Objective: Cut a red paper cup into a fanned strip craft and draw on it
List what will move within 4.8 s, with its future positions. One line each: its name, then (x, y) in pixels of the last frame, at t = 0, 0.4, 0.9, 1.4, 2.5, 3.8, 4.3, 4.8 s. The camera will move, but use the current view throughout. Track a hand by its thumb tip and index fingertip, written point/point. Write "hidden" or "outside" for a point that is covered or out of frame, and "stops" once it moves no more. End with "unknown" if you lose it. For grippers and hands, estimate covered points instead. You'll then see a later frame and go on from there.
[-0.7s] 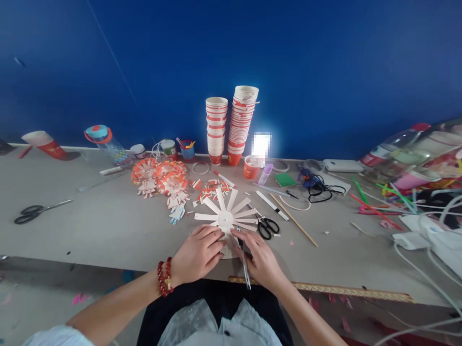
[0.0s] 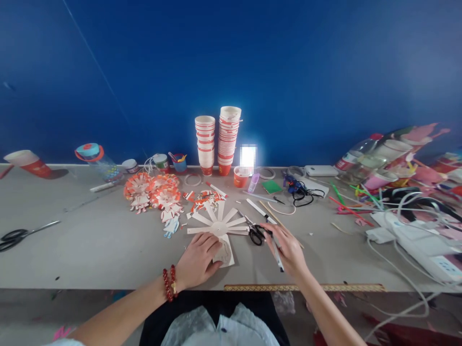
black and white pen: (275, 251) (271, 241) (259, 225) (253, 219) hidden (257, 207) stops
left hand: (221, 262)/(225, 248) (224, 273)/(223, 250) (224, 271)/(224, 249) (223, 265)/(224, 252) (205, 211)/(209, 207) (218, 254)/(226, 226) (218, 242)/(226, 225) (216, 238)/(226, 225)
right hand: (268, 234)/(260, 227) (262, 226)/(254, 223) (269, 211)/(266, 210) (250, 220)/(255, 222) (224, 192)/(228, 191) (230, 250)/(222, 246) (230, 249)/(219, 245) (232, 248)/(222, 242)

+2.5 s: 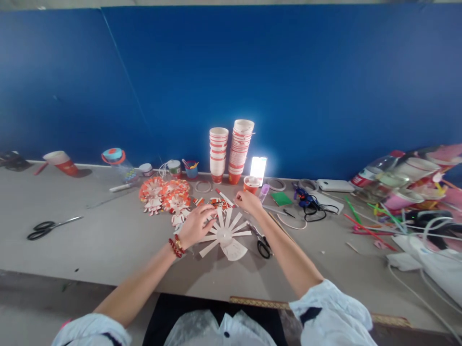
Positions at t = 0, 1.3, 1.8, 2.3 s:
left hand: (215, 218)/(218, 214) (225, 262)/(234, 234) (225, 250)/(234, 233) (223, 246)/(234, 233)
right hand: (233, 200)/(236, 199) (238, 260)/(230, 255) (237, 258)/(227, 253) (239, 258)/(229, 250)

